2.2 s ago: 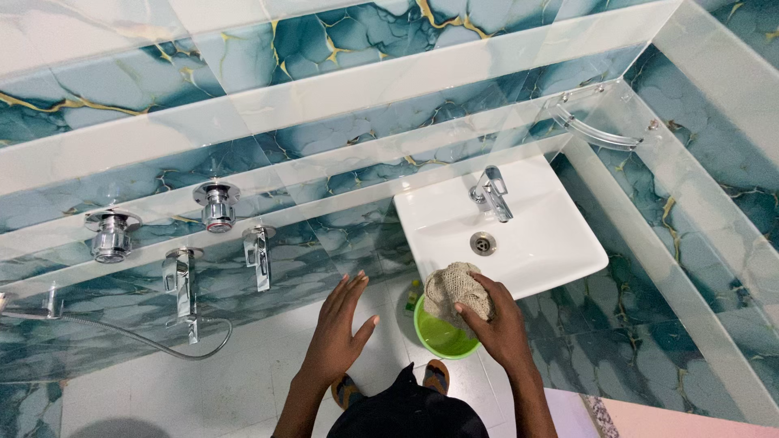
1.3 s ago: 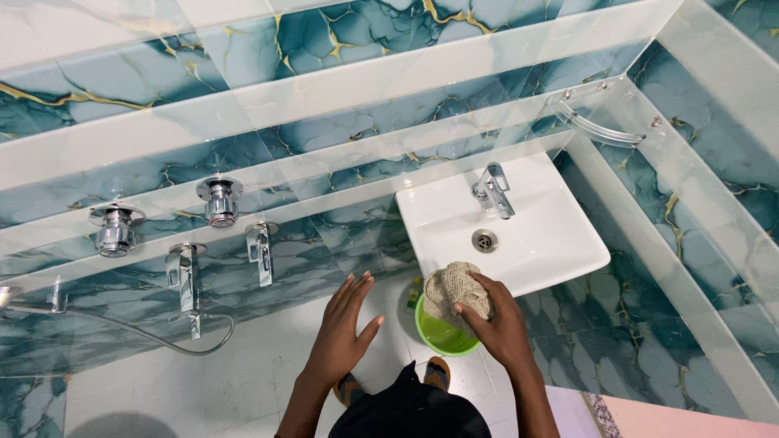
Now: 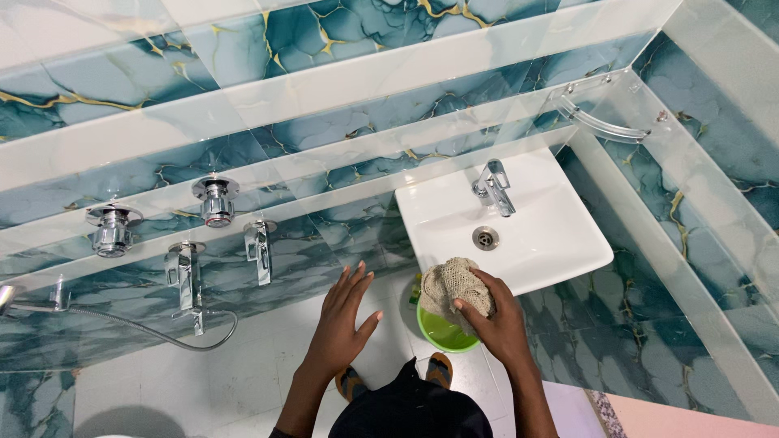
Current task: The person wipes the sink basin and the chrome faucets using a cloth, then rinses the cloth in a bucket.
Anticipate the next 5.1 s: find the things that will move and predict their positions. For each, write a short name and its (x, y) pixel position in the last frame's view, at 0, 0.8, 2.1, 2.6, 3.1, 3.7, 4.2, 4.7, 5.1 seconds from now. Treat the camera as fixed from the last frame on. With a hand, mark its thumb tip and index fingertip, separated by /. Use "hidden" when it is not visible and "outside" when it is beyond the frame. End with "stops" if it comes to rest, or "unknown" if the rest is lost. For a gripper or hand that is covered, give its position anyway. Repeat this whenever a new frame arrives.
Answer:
beige knitted cloth: (455, 288) (484, 277) (460, 278) (486, 231) (453, 193) (433, 193) (425, 198) (443, 189) (421, 199)
left hand: (382, 314)/(370, 273) (415, 309)/(400, 270) (457, 291)/(445, 245) (471, 233)/(458, 226) (431, 216)/(428, 190) (430, 221)/(432, 191) (414, 222)/(417, 193) (436, 208)/(440, 184) (421, 225)/(412, 199)
right hand: (454, 304)/(470, 269) (485, 291)/(498, 256) (473, 283)/(477, 254) (496, 251)/(501, 207) (477, 211)/(474, 190) (431, 217)/(439, 190) (416, 217)/(425, 184) (433, 210)/(445, 190) (418, 225)/(419, 191)

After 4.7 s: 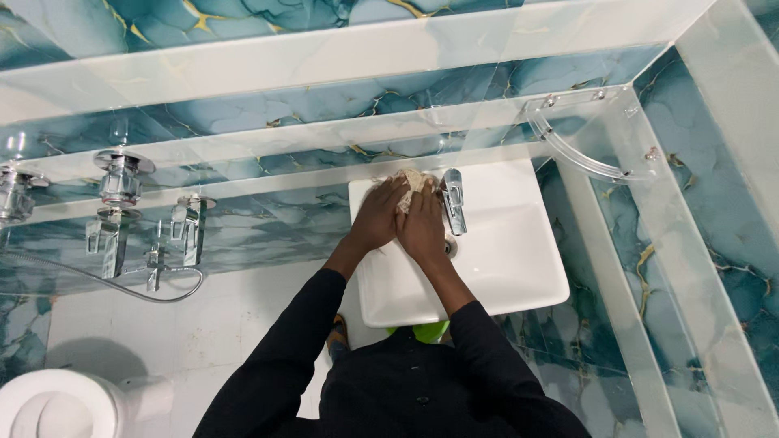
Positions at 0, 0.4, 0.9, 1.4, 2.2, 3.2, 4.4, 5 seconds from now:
beige knitted cloth: (411, 191) (382, 199) (414, 189) (382, 193) (406, 191) (429, 221) (494, 181) (532, 205)
left hand: (398, 211)/(406, 186) (377, 227)/(372, 198) (403, 214)/(415, 187) (373, 225)/(369, 188) (396, 220)/(397, 190) (410, 245)/(430, 224) (494, 229)/(492, 188) (512, 236)/(527, 207)
right hand: (397, 211)/(416, 192) (375, 225)/(381, 190) (405, 221)/(423, 190) (374, 214)/(382, 181) (397, 214)/(412, 183) (440, 253)/(442, 222) (503, 202)/(502, 173) (540, 224)/(549, 197)

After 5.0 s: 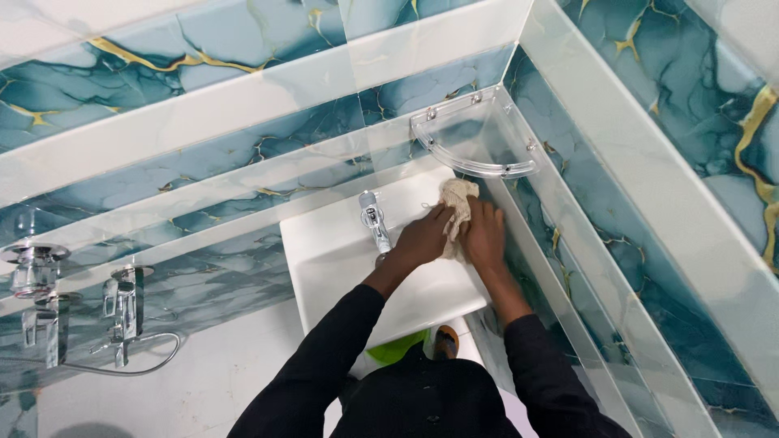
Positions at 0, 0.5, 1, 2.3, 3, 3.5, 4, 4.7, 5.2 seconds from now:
beige knitted cloth: (456, 204) (457, 201) (439, 194) (449, 225) (414, 240) (445, 226) (418, 279) (429, 280) (389, 296)
left hand: (445, 237)/(453, 207) (454, 215)/(455, 183) (437, 185)/(439, 160) (448, 271)/(442, 233) (414, 280)/(407, 245) (443, 270)/(443, 232) (412, 299)/(414, 280) (416, 300)/(415, 294) (382, 310)/(380, 297)
right hand: (467, 222)/(469, 195) (449, 215)/(459, 182) (438, 185)/(446, 158) (446, 251)/(448, 228) (416, 263)/(416, 243) (447, 252)/(449, 229) (418, 292)/(423, 283) (428, 296)/(429, 280) (391, 305)/(391, 287)

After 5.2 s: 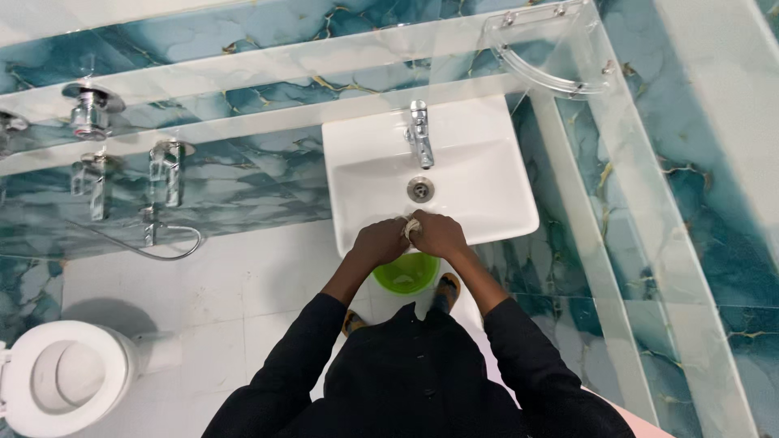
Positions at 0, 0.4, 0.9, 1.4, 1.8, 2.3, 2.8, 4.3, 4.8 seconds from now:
beige knitted cloth: (411, 229) (373, 228) (419, 219) (430, 193) (399, 186) (398, 185) (354, 178) (344, 157) (390, 140)
left hand: (404, 240)/(402, 229) (367, 246)/(370, 227) (411, 228)/(412, 217) (418, 219)/(429, 195) (399, 212)/(397, 191) (398, 210)/(398, 187) (362, 207)/(360, 182) (344, 182)/(342, 162) (386, 165)/(391, 145)
right hand: (413, 236)/(414, 220) (379, 244)/(377, 224) (421, 224)/(422, 209) (439, 209)/(438, 183) (403, 203)/(399, 176) (403, 203)/(404, 178) (357, 198)/(359, 171) (363, 187)/(346, 155) (402, 167)/(399, 141)

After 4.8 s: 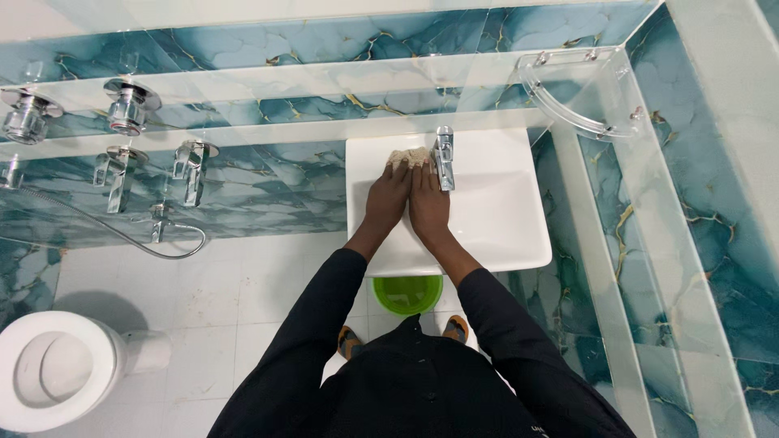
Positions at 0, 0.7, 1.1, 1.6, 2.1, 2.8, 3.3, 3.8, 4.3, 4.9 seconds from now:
beige knitted cloth: (410, 162) (368, 163) (411, 158) (386, 166) (410, 165) (405, 165) (406, 159) (372, 163) (363, 217) (384, 263)
left hand: (403, 185)/(411, 167) (359, 179)/(363, 162) (403, 182)/(412, 162) (369, 192)/(380, 172) (399, 176)/(410, 159) (392, 177)/(399, 172) (394, 177)/(403, 150) (365, 189)/(364, 157) (367, 243)/(357, 215) (367, 282)/(369, 263)
right hand: (418, 189)/(419, 164) (371, 197)/(369, 160) (415, 190)/(418, 159) (383, 199)/(386, 164) (402, 196)/(419, 154) (403, 190)/(409, 166) (402, 177)/(410, 151) (374, 188)/(369, 154) (368, 242)/(364, 209) (380, 289)/(381, 253)

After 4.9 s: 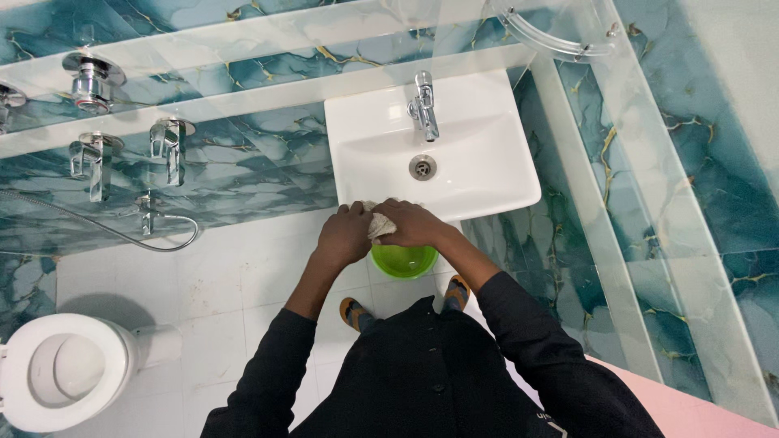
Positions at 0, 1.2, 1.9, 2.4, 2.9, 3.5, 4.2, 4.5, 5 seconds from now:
beige knitted cloth: (379, 220) (408, 199) (425, 194) (461, 174) (486, 138) (442, 153) (486, 134) (494, 141) (499, 186)
left hand: (365, 240)/(364, 222) (394, 204)/(395, 196) (422, 206)/(412, 195) (453, 200)/(450, 179) (471, 171)/(471, 139) (441, 175)/(436, 150) (473, 172)/(474, 153) (484, 171)/(486, 143) (484, 206)/(487, 192)
right hand: (378, 245)/(375, 211) (401, 202)/(415, 199) (423, 198)/(437, 192) (466, 194)/(471, 176) (490, 162)/(493, 140) (448, 175)/(448, 146) (480, 160)/(484, 142) (494, 163)/(500, 138) (493, 203)/(501, 186)

